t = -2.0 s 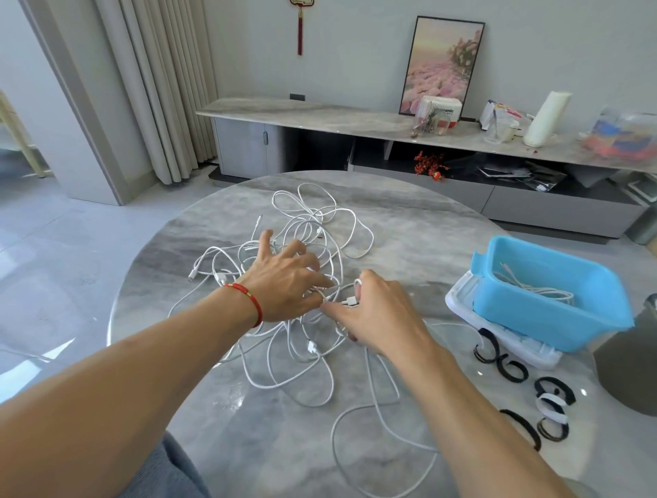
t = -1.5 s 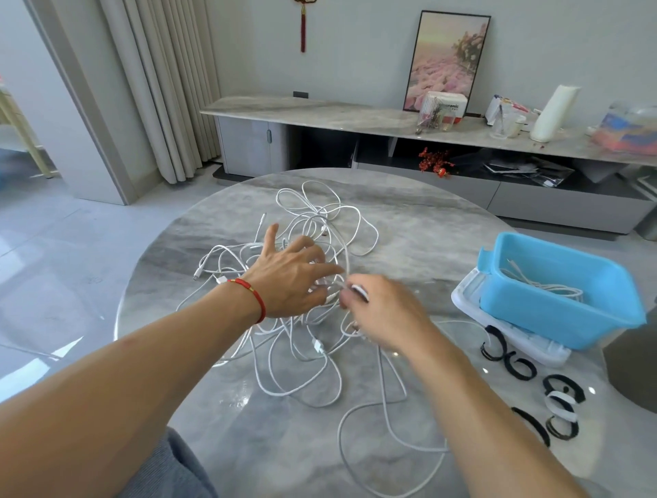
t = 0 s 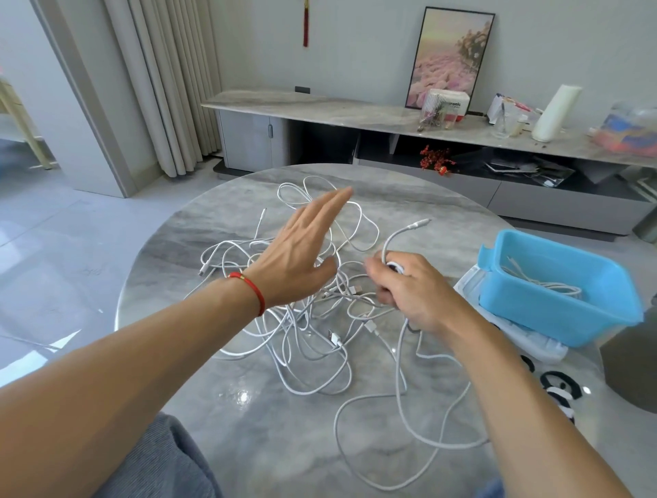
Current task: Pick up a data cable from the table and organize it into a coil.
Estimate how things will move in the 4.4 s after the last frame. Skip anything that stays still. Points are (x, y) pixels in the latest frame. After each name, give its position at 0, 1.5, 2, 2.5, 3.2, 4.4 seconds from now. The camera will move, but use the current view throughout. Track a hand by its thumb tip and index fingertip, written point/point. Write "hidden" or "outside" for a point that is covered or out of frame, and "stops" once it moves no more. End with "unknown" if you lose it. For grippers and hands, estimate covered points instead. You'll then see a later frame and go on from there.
white data cable: (395, 267) (375, 255) (389, 245) (352, 227) (343, 290) (380, 264)
left hand: (333, 263)/(351, 195) (376, 246)/(369, 292) (390, 247)/(388, 288) (358, 215)/(342, 243) (362, 263)/(363, 288) (377, 247)/(383, 292)
right hand: (363, 258)/(388, 285) (363, 265)/(368, 226) (398, 225)/(374, 226) (379, 245)/(354, 260) (342, 287)/(348, 291) (403, 249)/(403, 250)

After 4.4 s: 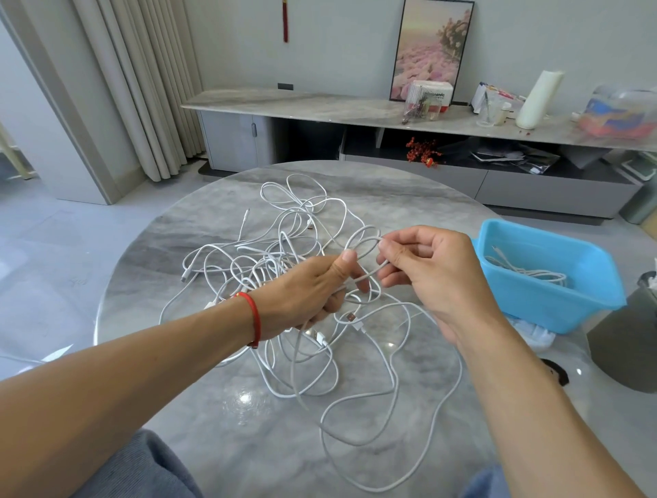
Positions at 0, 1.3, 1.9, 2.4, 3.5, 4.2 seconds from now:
white data cable: (359, 262) (367, 259) (286, 226) (318, 301) (353, 295) (354, 261)
left hand: (354, 245)/(364, 289) (373, 263)/(359, 299) (294, 220)/(297, 244) (331, 284)/(338, 299) (375, 285)/(339, 321) (353, 253)/(342, 293)
right hand: (382, 245)/(383, 246) (385, 233)/(363, 228) (300, 314)/(303, 345) (311, 288)/(330, 293) (346, 284)/(380, 286) (386, 249)/(385, 255)

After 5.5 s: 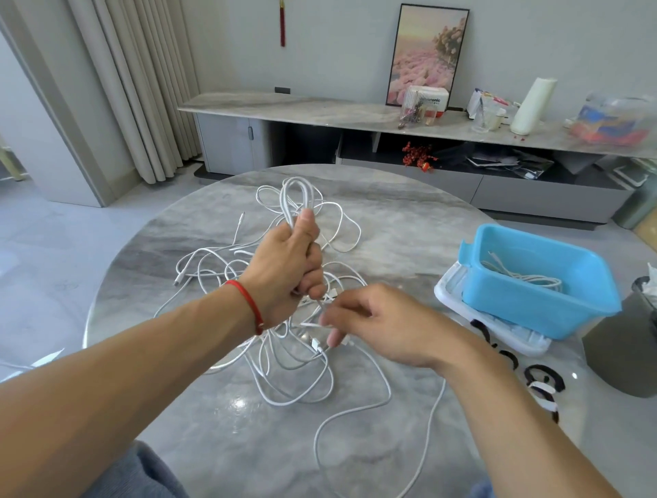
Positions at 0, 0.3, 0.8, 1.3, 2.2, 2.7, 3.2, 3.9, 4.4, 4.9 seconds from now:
white data cable: (297, 211) (299, 225) (331, 278) (368, 287) (348, 283) (349, 282) (344, 275) (283, 216) (317, 264) (327, 280)
left hand: (313, 205)/(316, 236) (314, 224)/(309, 252) (355, 293)/(363, 308) (364, 265)/(339, 311) (355, 298)/(310, 310) (356, 296)/(317, 310) (355, 292)/(320, 320) (300, 205)/(299, 238) (340, 254)/(328, 298) (355, 284)/(333, 312)
right hand: (327, 315)/(330, 336) (320, 312)/(323, 330) (309, 307)/(346, 288) (325, 316)/(374, 280) (370, 266)/(381, 276) (378, 269)/(380, 270) (375, 265)/(372, 259) (322, 304)/(332, 315) (314, 310)/(320, 315) (312, 317)/(348, 293)

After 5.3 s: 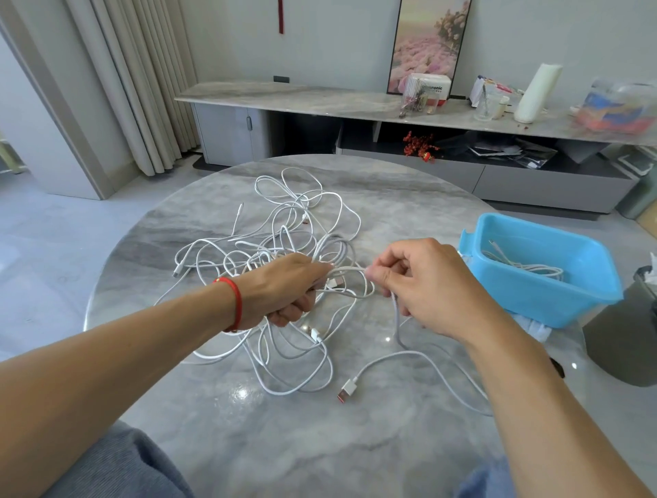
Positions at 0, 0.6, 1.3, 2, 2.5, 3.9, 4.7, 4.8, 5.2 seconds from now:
white data cable: (326, 259) (347, 247) (345, 238) (278, 219) (320, 255) (347, 264) (308, 246) (309, 248) (290, 214)
left hand: (331, 267)/(310, 284) (357, 248)/(325, 274) (358, 252)/(341, 278) (294, 194)/(292, 222) (340, 260)/(336, 290) (362, 266)/(352, 295) (335, 219)/(333, 253) (336, 231)/(334, 275) (308, 210)/(294, 243)
right hand: (367, 270)/(377, 284) (378, 242)/(378, 240) (382, 221)/(383, 223) (318, 296)/(313, 295) (298, 315)/(308, 307) (374, 239)/(381, 248) (342, 291)/(334, 309) (334, 296)/(328, 311) (316, 328)/(311, 304)

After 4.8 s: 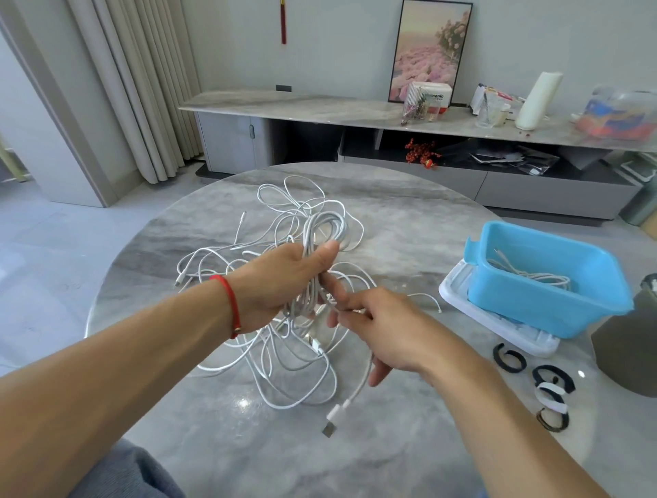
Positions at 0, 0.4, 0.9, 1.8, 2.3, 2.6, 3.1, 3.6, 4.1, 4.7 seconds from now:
white data cable: (313, 259) (294, 225) (342, 275) (398, 302) (441, 336) (387, 288) (393, 298) (400, 309) (414, 326) (394, 301)
black cable strap: (428, 332) (428, 332) (428, 332) (428, 332) (428, 332) (428, 332) (422, 314) (427, 320) (464, 370) (453, 370)
left hand: (340, 242)/(339, 287) (312, 220)/(297, 254) (349, 240)/(348, 306) (429, 325)/(408, 336) (430, 339)/(417, 332) (378, 287)/(365, 302) (384, 297)/(370, 320) (393, 304)/(375, 332) (404, 319)/(379, 345) (381, 297)/(364, 323)
right hand: (338, 307)/(332, 323) (320, 341)/(316, 316) (349, 263)/(343, 290) (396, 237)/(378, 246) (445, 307)/(451, 314) (464, 292)/(455, 309) (423, 316)/(427, 323) (421, 317)/(427, 315) (461, 351)/(469, 357) (467, 321)/(455, 321)

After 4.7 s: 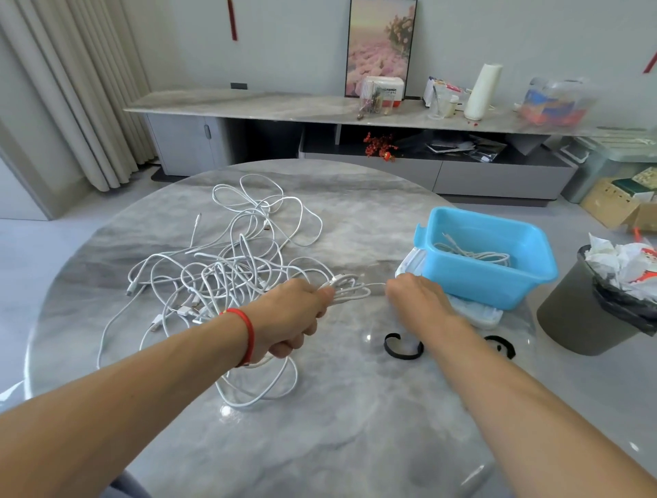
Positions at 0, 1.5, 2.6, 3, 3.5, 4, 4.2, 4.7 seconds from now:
white data cable: (344, 289) (376, 305) (392, 343) (391, 349) (390, 348) (391, 361) (385, 369) (377, 359)
white zip tie: (375, 284) (360, 324) (371, 365) (370, 370) (368, 371) (368, 382) (365, 392) (359, 381)
left hand: (332, 286)/(316, 312) (366, 300)/(335, 325) (379, 328)/(365, 337) (382, 334)/(359, 353) (381, 332)/(358, 350) (380, 341)/(348, 362) (374, 339)/(347, 366) (373, 335)/(328, 347)
right hand: (419, 303)/(407, 304) (405, 271)/(405, 295) (385, 304)/(362, 289) (380, 309)/(357, 296) (384, 309)/(358, 295) (373, 312)/(349, 298) (366, 323)/(337, 312) (362, 291)/(352, 304)

